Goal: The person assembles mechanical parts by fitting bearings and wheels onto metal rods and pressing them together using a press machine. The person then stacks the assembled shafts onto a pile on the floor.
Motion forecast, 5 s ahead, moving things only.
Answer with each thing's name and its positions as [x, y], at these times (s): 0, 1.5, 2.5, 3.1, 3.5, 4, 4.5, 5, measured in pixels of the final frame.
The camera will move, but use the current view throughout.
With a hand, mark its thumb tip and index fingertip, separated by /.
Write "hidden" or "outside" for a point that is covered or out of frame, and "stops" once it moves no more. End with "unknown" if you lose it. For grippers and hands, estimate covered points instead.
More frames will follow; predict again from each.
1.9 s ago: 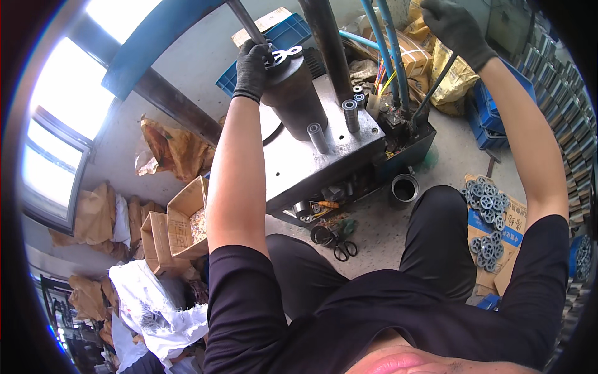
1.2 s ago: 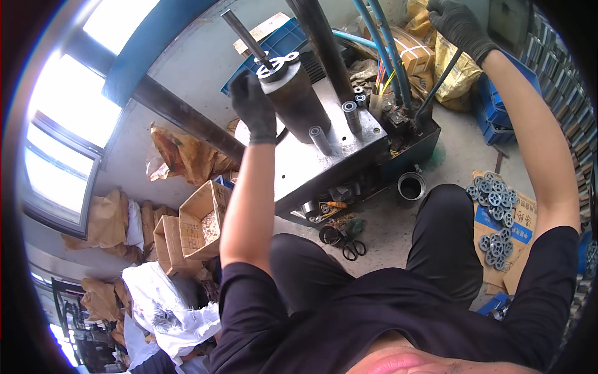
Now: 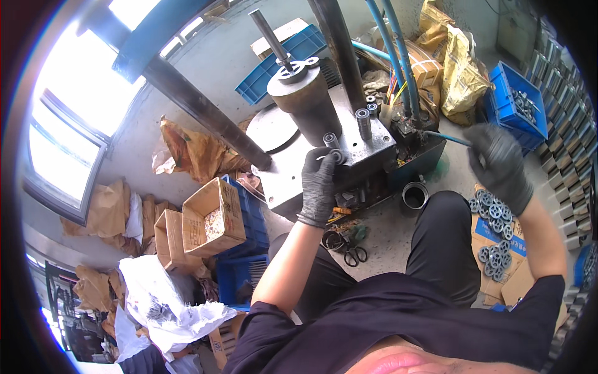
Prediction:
press control lever with ball knob: [454, 139] [478, 144] [453, 137] [448, 91] [446, 91] [452, 120] [456, 145] [459, 149]
steel shaft with spoked wheel: [291, 70] [271, 66] [280, 55] [285, 56] [285, 50] stops
long steel pressing tube: [268, 35] [220, 71] [226, 33] [232, 32] [240, 13] [252, 6] stops
flat steel spacer ring: [311, 62] [298, 68] [303, 72] stops
left hand: [332, 154]/[330, 150] [271, 53]/[246, 53] [273, 42]/[257, 41] [277, 42]/[264, 37] [283, 35]/[266, 33] [282, 32]/[274, 31] [289, 31]/[275, 29] [287, 32]/[274, 30]
right hand: [473, 144]/[467, 128] [300, 74]/[302, 63] [472, 133]/[467, 125] [441, 37]/[440, 33] [440, 36]/[439, 31] [472, 89]/[470, 84] [492, 175]/[482, 166] [488, 191]/[486, 185]

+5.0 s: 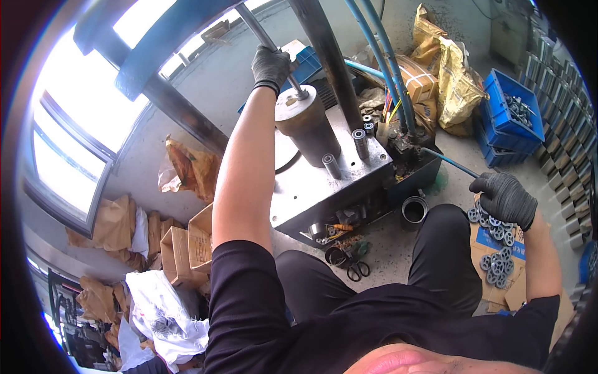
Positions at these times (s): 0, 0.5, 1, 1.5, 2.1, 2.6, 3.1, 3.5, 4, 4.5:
press control lever with ball knob: [454, 164] [456, 169] [449, 117] [456, 170] [453, 161] [455, 167] [453, 165] [451, 162] [452, 164] [444, 114]
long steel pressing tube: [255, 27] [257, 27] [263, 29] [258, 27] [258, 27] [259, 29] [262, 31] [263, 32] stops
right hand: [482, 202]/[480, 197] [486, 205]/[480, 199] [443, 66]/[440, 56] [484, 213]/[480, 208] [481, 197]/[475, 189] [481, 207]/[476, 199] [483, 210]/[479, 203] [480, 202]/[475, 195] [482, 204]/[477, 198] [438, 51]/[436, 45]

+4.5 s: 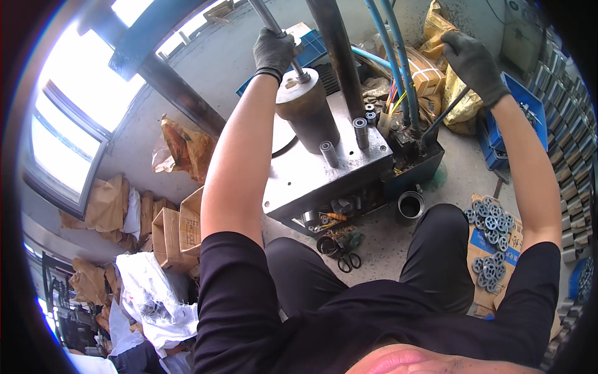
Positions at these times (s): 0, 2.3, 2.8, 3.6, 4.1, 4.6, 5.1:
press control lever with ball knob: [448, 109] [394, 148] [394, 148] hidden hidden hidden hidden
steel shaft with spoked wheel: [293, 61] [341, 188] [339, 186] [351, 200] [347, 191] [363, 185] [362, 186]
long steel pressing tube: [265, 15] [291, 160] stops
left hand: [293, 38]/[281, 38] [345, 191]/[359, 190] [342, 186]/[354, 189] [338, 174]/[351, 175] [333, 176]/[330, 175] [335, 183]/[334, 175] [311, 181]/[316, 175]

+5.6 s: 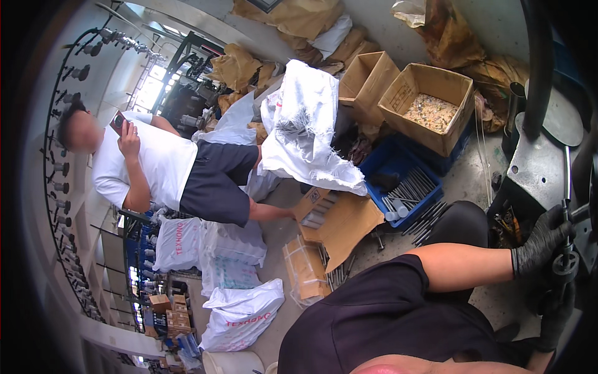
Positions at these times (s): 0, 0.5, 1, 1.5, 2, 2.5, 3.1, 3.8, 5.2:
steel shaft with spoked wheel: [565, 264] [557, 262] stops
left hand: [570, 223]/[570, 219] [561, 215]/[561, 215] [559, 215]/[559, 217] stops
right hand: [559, 293]/[569, 279] [547, 294]/[560, 275] [540, 294]/[547, 280] [539, 298]/[545, 281] [540, 300]/[544, 284] [544, 294]/[545, 283] [546, 292]/[547, 282] [558, 286]/[552, 281] [544, 293]/[550, 280]

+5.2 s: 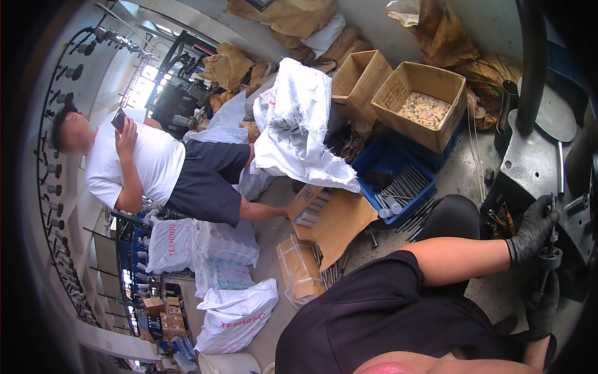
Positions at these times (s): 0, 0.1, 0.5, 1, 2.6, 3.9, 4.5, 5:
steel shaft with spoked wheel: [550, 258] [550, 257] [549, 256] [548, 258] [561, 305] outside outside outside
left hand: [555, 215]/[555, 198] [554, 213]/[553, 195] [551, 211]/[552, 192] [552, 210]/[553, 195] [554, 250]/[554, 248] [557, 269]/[556, 270] [558, 269]/[556, 267] [551, 270]/[553, 266]

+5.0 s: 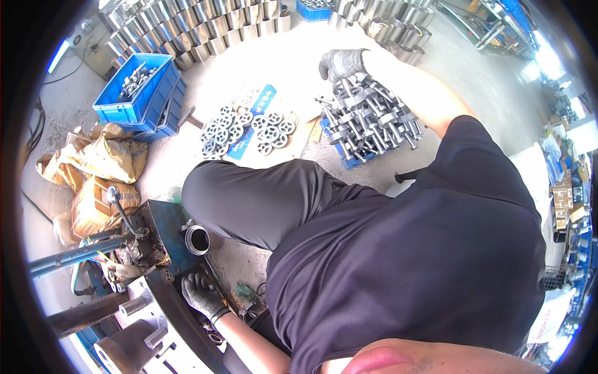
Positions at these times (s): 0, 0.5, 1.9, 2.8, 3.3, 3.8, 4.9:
steel shaft with spoked wheel: [342, 86] [324, 95] hidden hidden hidden hidden hidden
bare steel rod: hidden hidden hidden hidden hidden [327, 315] outside
right hand: [338, 79]/[329, 77] [319, 90]/[320, 86] [180, 165]/[167, 158] [195, 278]/[190, 281] [191, 247]/[187, 248] [185, 229]/[182, 229] [132, 280]/[123, 280]

